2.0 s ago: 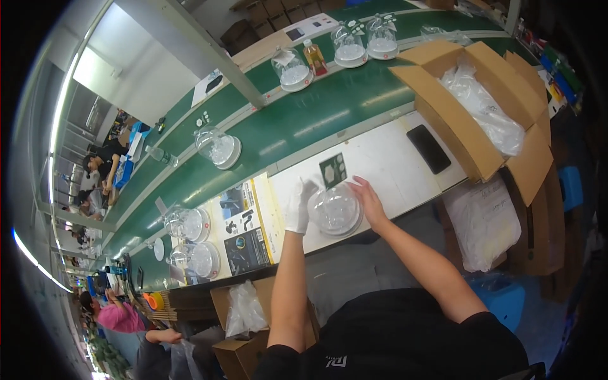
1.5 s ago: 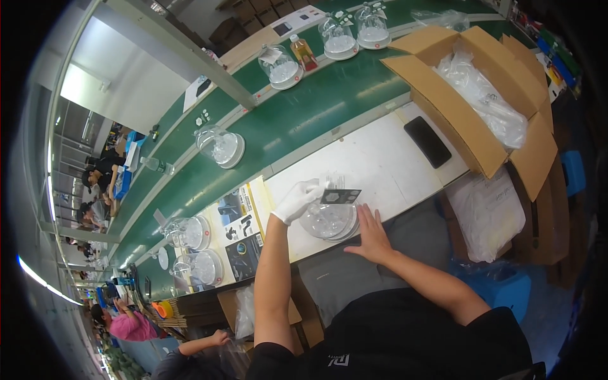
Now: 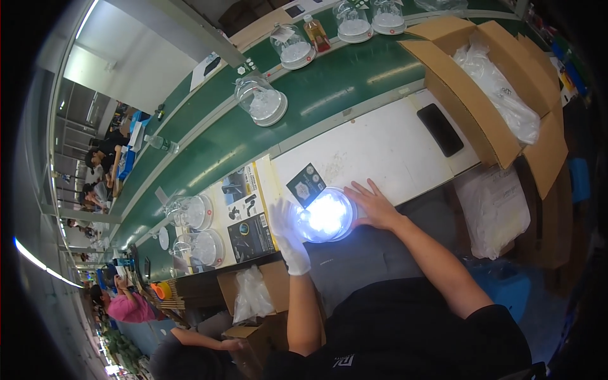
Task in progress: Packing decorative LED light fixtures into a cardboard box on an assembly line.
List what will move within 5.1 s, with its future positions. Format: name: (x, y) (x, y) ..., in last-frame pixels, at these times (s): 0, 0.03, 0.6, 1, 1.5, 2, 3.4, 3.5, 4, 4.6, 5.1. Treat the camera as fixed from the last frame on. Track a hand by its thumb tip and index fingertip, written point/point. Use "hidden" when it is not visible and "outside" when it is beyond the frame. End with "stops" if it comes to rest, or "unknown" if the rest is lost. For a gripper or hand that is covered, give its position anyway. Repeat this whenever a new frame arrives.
clear dome LED lamp with green tag: (325, 216) (324, 216) (300, 215) (260, 253) (269, 244) (225, 202) (215, 191) stops
clear dome LED lamp with green tag: (262, 101) (262, 101) (262, 101) (262, 101) (262, 101) (262, 101) (365, 29) (369, 27) (333, 72) (329, 186) (327, 186)
left hand: (276, 229)/(271, 203) (284, 228)/(273, 205) (245, 208)/(251, 205) (229, 258)/(225, 243) (217, 247)/(225, 249) (197, 181)/(194, 192) (347, 31)/(334, 36) (350, 33)/(340, 36) (299, 71)/(286, 86) (312, 168)/(304, 179) (313, 158)/(319, 155)
right hand: (352, 227)/(346, 190) (352, 227)/(346, 190) (347, 214)/(347, 187) (296, 303)/(288, 256) (315, 277)/(308, 229) (348, 190)/(348, 174) (348, 184)/(351, 170) (352, 183)/(355, 169) (363, 175)/(357, 161) (355, 198)/(364, 172) (348, 213)/(359, 173)

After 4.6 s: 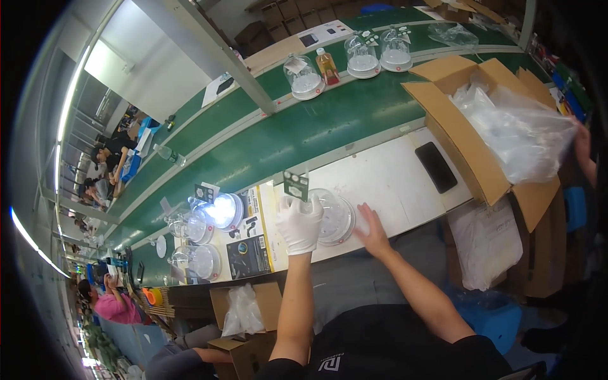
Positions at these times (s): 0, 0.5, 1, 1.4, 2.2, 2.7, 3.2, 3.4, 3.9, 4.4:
clear dome LED lamp with green tag: (328, 217) (329, 217) (327, 224) (326, 226) (324, 221) (311, 223) (313, 223) (322, 223) (318, 224) (270, 255)
left hand: (314, 199)/(305, 208) (316, 189)/(321, 186) (302, 199)/(314, 197) (322, 220)/(306, 198) (340, 225)/(336, 207) (342, 228)/(339, 213) (315, 267)/(320, 251) (318, 219)/(292, 202) (294, 210)/(291, 201) (247, 269)/(243, 255)
right hand: (352, 229)/(362, 205) (344, 243)/(357, 206) (344, 249)/(356, 208) (344, 251)/(352, 209) unknown

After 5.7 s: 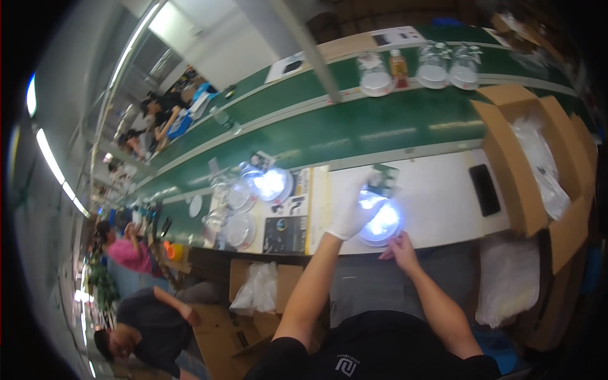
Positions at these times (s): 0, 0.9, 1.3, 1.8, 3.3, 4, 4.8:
clear dome LED lamp with green tag: (376, 218) (382, 206) (382, 212) (382, 214) (367, 220) (377, 213) (439, 84)
long open cardboard box: (271, 334) (271, 334) (271, 334) (272, 344) (238, 326) (284, 274) (314, 194)
clear plastic liner bag: hidden (275, 347) hidden hidden hidden hidden (331, 210)
left hand: (379, 200)/(369, 172) (369, 201)/(355, 200) (363, 180)/(347, 182) (284, 322)/(283, 319) (177, 372)/(175, 361) (245, 345)/(243, 343) (455, 299)/(456, 294)
right hand: (388, 238)/(392, 237) (398, 235)/(401, 234) (392, 240)/(393, 241) (388, 242)/(392, 248) (377, 207)/(375, 201) (366, 203)/(369, 188) outside

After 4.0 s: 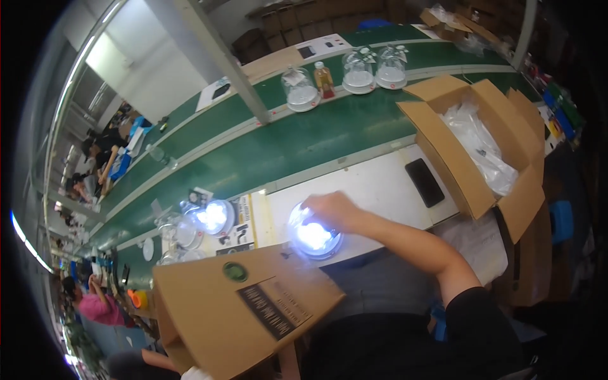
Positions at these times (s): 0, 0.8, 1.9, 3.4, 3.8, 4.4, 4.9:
clear dome LED lamp with green tag: (316, 231) (328, 117) (257, 259) (271, 259) stops
long open cardboard box: (242, 309) (254, 232) (322, 259) (327, 249) stops
clear plastic liner bag: hidden (271, 239) (353, 254) (341, 229) (346, 232) (340, 230) (341, 243)
left hand: outside/(227, 379) (407, 299)/(406, 295) (379, 317)/(380, 293) (277, 340)/(288, 321) (238, 271)/(243, 245) (259, 279)/(267, 258) (216, 246)/(233, 239)
right hand: (303, 225)/(303, 209) outside (241, 262)/(249, 242) (283, 271)/(290, 252) (323, 287)/(325, 277) (332, 280)/(325, 277) (319, 233)/(316, 225)

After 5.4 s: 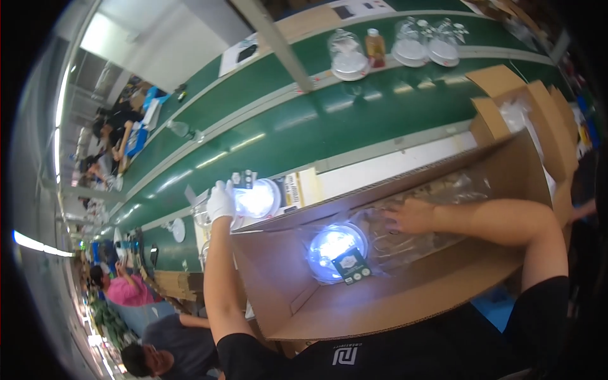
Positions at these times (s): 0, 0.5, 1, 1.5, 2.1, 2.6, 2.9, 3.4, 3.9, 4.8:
clear dome LED lamp with green tag: (254, 199) (251, 200) (254, 194) (239, 189) (163, 217) (364, 260) (433, 251) (411, 229) (410, 234) (404, 233)
clear plastic liner bag: (404, 228) (404, 228) (416, 222) (425, 221) (410, 220) (435, 212) (461, 215) (443, 223) stops
left hand: (231, 183)/(223, 188) (228, 188)/(227, 187) (230, 181)/(221, 185) (202, 179)/(198, 179) (69, 261)/(56, 249) (197, 253)/(192, 235) (391, 243)/(386, 237) (403, 210)/(386, 210) (407, 221)/(391, 228) (408, 232)/(401, 229)
right hand: (397, 228)/(389, 223) (409, 207)/(401, 198) (460, 203)/(450, 187) (482, 212)/(470, 195) (403, 261)/(393, 252) (440, 250)/(432, 251) (463, 205)/(448, 205) (460, 203)/(435, 209) (454, 200)/(431, 206) (450, 202)/(430, 206)

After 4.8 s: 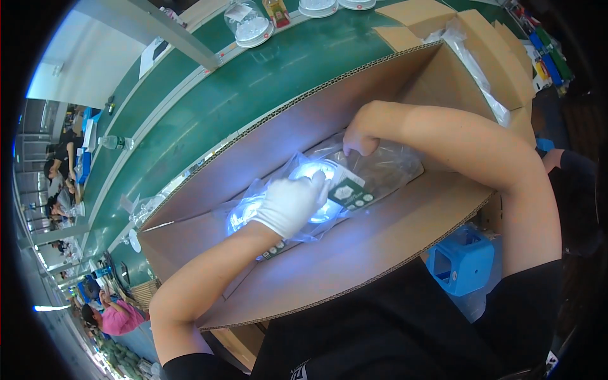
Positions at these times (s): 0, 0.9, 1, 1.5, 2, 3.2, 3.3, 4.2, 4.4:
clear dome LED lamp with green tag: hidden hidden hidden (140, 290) (177, 244) (119, 262) (105, 257) outside outside
clear plastic liner bag: (371, 171) (344, 185) (344, 185) (344, 185) (344, 185) (344, 185) (344, 185) hidden hidden
left hand: (319, 188)/(309, 187) (524, 133)/(508, 115) (526, 152)/(507, 131) (300, 173)/(301, 161) (152, 250)/(152, 249) (93, 290)/(93, 289) (80, 296)/(80, 292) unknown
right hand: (368, 145)/(349, 154) (189, 189)/(183, 157) (184, 203)/(178, 167) (195, 158)/(189, 131) (302, 127)/(296, 84) (366, 223)/(350, 187) (361, 233)/(341, 195) (411, 191)/(419, 152) (490, 147)/(422, 109)

